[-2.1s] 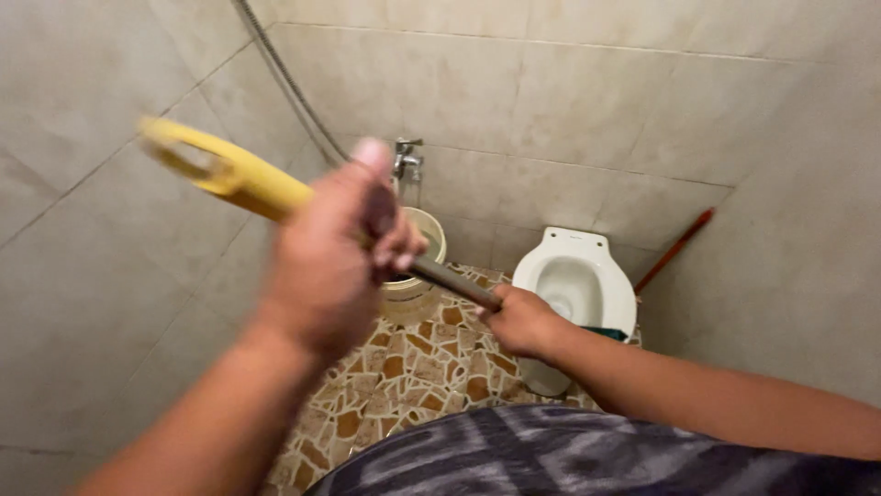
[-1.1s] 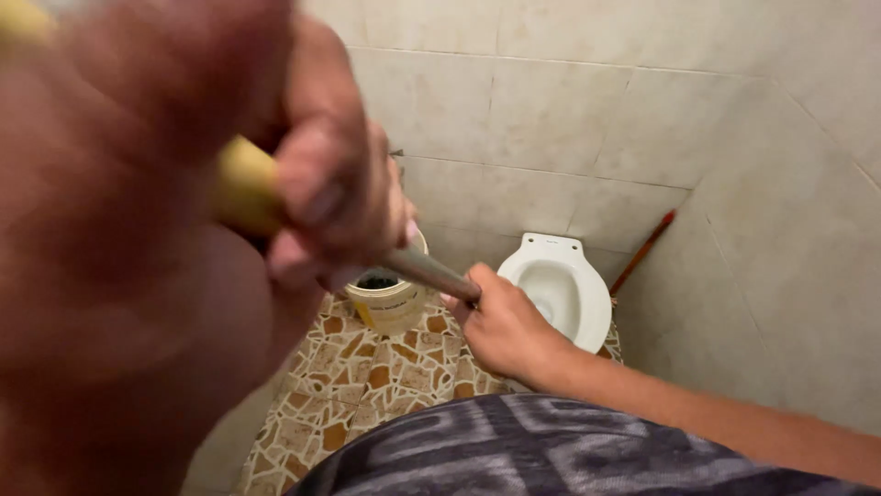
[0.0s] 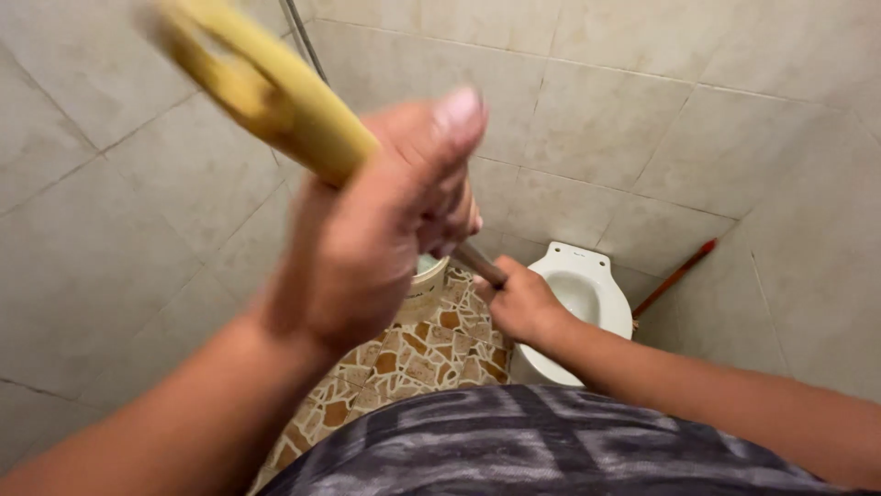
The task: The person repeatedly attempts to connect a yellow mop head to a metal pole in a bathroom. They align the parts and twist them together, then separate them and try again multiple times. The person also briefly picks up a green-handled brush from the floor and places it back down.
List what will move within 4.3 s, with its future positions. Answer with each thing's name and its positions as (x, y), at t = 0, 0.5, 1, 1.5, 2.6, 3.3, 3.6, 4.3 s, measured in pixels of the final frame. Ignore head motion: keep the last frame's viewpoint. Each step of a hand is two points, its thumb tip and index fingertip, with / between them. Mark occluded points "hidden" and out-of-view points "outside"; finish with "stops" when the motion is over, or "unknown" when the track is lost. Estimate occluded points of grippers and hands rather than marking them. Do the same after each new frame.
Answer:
long scrub brush with yellow grip and green head: (478, 263) (472, 268) (481, 267) (466, 278) (420, 316) (417, 347) (455, 337) (448, 448)
left hand: (450, 109)/(421, 213) (437, 154)/(421, 230) (443, 131)/(422, 207) (382, 16)/(359, 154) (266, 219)/(292, 260) (299, 314)/(314, 338) (409, 339)/(426, 345) outside
right hand: (475, 282)/(489, 285) (477, 287)/(487, 284) (474, 289)/(493, 296) (461, 304)/(483, 313) (455, 342)/(460, 339) (452, 367)/(465, 362) (457, 345)/(460, 340) (463, 435)/(474, 424)

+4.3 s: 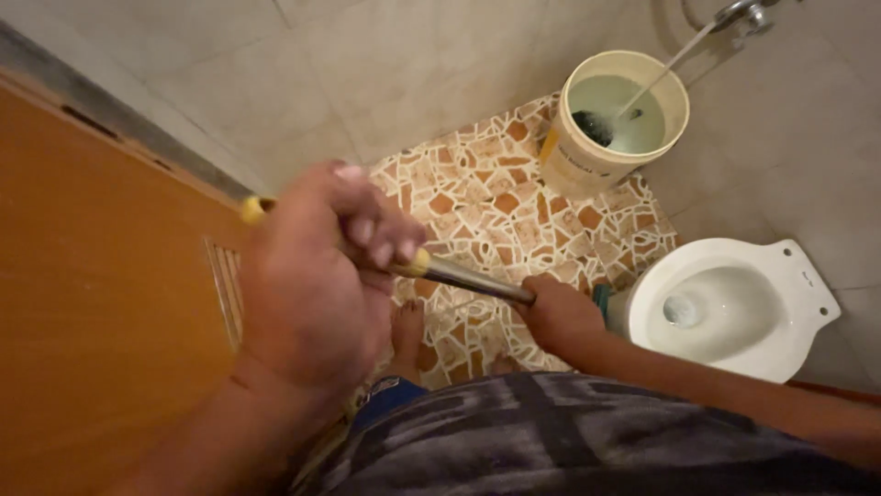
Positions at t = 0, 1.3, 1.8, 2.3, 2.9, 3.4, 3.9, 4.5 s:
long scrub brush with yellow grip and green head: (489, 285) (456, 304) (510, 262) (481, 248) (514, 215) (420, 202) (347, 129) (447, 133)
left hand: (326, 165)/(333, 220) (397, 288)/(410, 313) (513, 282)/(495, 297) (489, 260)/(470, 278) (506, 208)/(511, 222) (375, 162)/(379, 177) (286, 32)/(290, 62) (411, 90)/(407, 111)
right hand: (509, 302)/(526, 305) (470, 308)/(476, 305) (504, 290)/(491, 272) (465, 274)/(448, 266) (500, 255)/(484, 242) (427, 226)/(435, 227) (365, 174)/(367, 156) (439, 178)/(449, 162)

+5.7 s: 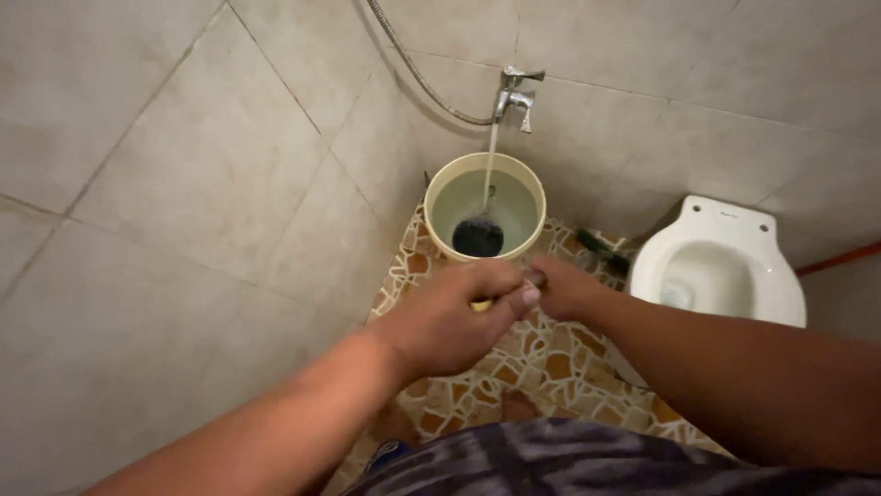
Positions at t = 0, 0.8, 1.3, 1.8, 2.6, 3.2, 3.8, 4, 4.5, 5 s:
long scrub brush with yellow grip and green head: (533, 278) (461, 313) (514, 395) (605, 490) (575, 458) (566, 416) (575, 403) (617, 408) (657, 452) (706, 392)
left hand: (537, 299)/(526, 310) (412, 278)/(413, 303) (498, 409)/(483, 424) outside (615, 458)/(562, 463) (651, 427)/(577, 412) (656, 428)/(578, 398) (733, 427)/(639, 406) (687, 471)/(646, 441) (725, 390)/(701, 386)
right hand: (520, 305)/(516, 284) (471, 322)/(474, 333) (518, 390)/(514, 379) (575, 460)/(580, 454) (560, 428)/(554, 438) (543, 399)/(553, 401) (546, 397)/(553, 397) (580, 379)/(575, 385) (637, 392)/(649, 378) (662, 358)/(671, 343)

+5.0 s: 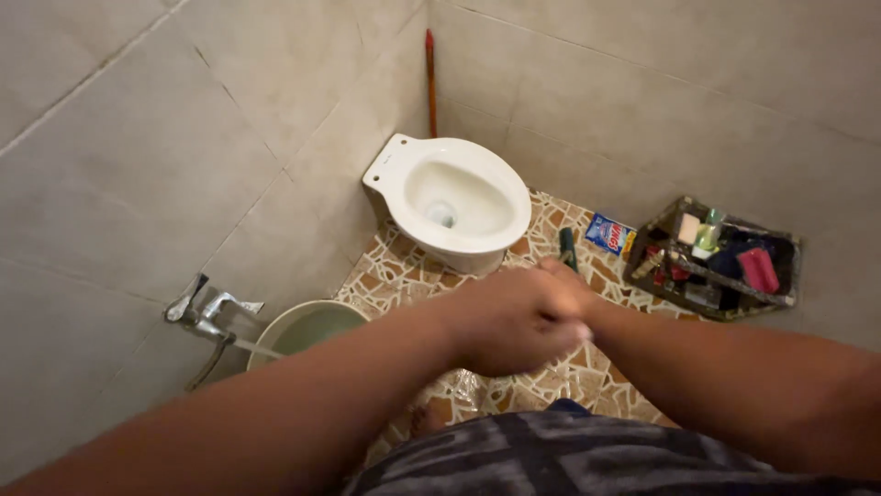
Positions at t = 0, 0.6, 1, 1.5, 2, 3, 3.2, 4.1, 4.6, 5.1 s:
long scrub brush with yellow grip and green head: (562, 298) (587, 159) (647, 136) (647, 130) (596, 162) (558, 230) (557, 253) (536, 299) (551, 290) (558, 250)
blue Wings detergent packet: (611, 236) (611, 236) (646, 209) (814, 77) (767, 129) (767, 129) (767, 129) (643, 341) (679, 282) (835, 220)
left hand: (590, 329)/(578, 336) (640, 122)/(631, 142) (688, 59)/(689, 93) (694, 10)/(689, 59) (639, 25)/(627, 73) (601, 226)/(587, 219) (604, 252)/(591, 239) (548, 297)/(543, 294) (572, 283)/(567, 283) (617, 245)/(607, 272)
right hand: (514, 298)/(500, 280) (541, 193)/(529, 180) (609, 169)/(601, 168) (609, 170)/(604, 169) (566, 200)/(566, 199) (583, 258)/(573, 241) (611, 271)/(615, 245) (603, 377)/(601, 377) (652, 317)/(651, 323) (733, 258)/(722, 254)

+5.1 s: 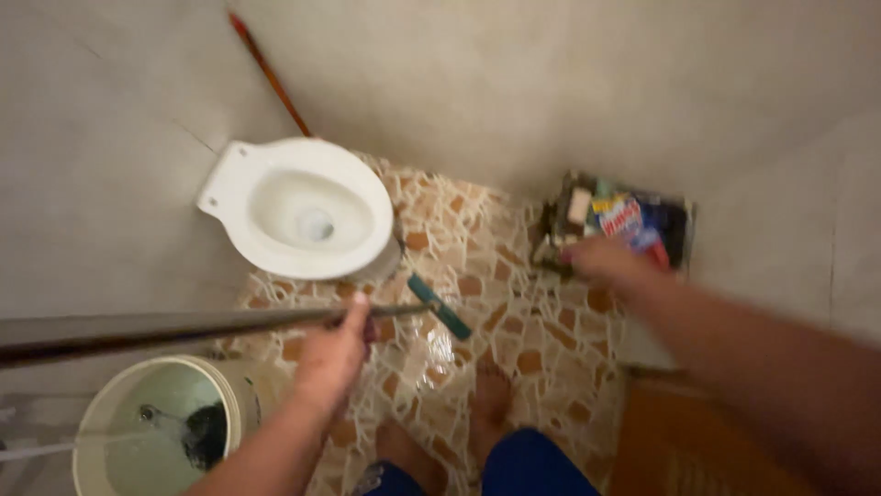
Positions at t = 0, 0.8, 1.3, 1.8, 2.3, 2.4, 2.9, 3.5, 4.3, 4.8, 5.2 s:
long scrub brush with yellow grip and green head: (289, 320) (6, 298) (350, 275) (346, 221) (361, 195) (345, 203) (325, 203) (313, 169) (335, 228) (271, 320) (339, 305)
blue Wings detergent packet: (626, 225) (608, 242) (608, 242) (608, 242) (608, 242) (608, 242) (608, 242) (608, 242) hidden hidden hidden
left hand: (363, 300)/(372, 326) outside (258, 369)/(263, 292) (326, 185)/(341, 225) (343, 152)/(352, 193) (349, 165)/(349, 203) (307, 167)/(318, 209) (259, 117)/(276, 153) (244, 122)/(287, 206) (203, 290)/(216, 382) (234, 331)/(260, 386)
right hand: (568, 260)/(563, 254) (106, 385)/(113, 364) (327, 300)/(308, 279) (366, 254)/(374, 232) (352, 241)/(345, 235) (346, 226)/(337, 226) (315, 236)/(302, 232) (390, 205)/(408, 205) (357, 253)/(360, 239) (301, 325)/(302, 327) (369, 333)/(370, 325)

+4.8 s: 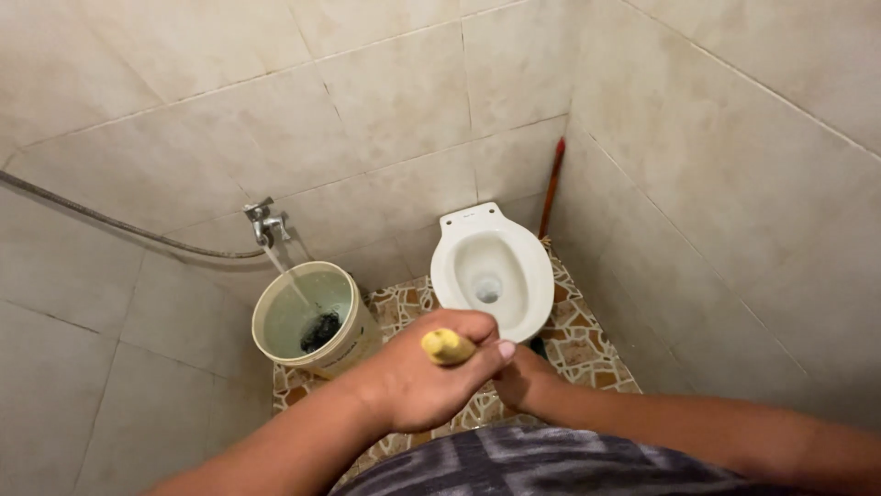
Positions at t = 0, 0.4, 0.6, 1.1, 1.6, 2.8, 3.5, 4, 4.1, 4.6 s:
long scrub brush with yellow grip and green head: (485, 353) (511, 375) (476, 367) (461, 339) (360, 265) (198, 236) (133, 174) (232, 209) (226, 205) (222, 204)
left hand: (513, 348)/(479, 370) (501, 363)/(483, 384) (488, 361)/(455, 381) (460, 286)/(451, 323) (176, 165)/(218, 223) outside outside (45, 124)/(107, 188) (4, 109)/(86, 187) outside/(63, 166)
right hand: (477, 358)/(473, 358) (497, 397)/(499, 393) (471, 395)/(468, 385) (455, 357)/(471, 363) (406, 294)/(422, 288) (277, 257)/(286, 248) (245, 199)/(266, 198) (302, 227)/(316, 218) (293, 223)/(310, 215) (308, 229)/(299, 220)

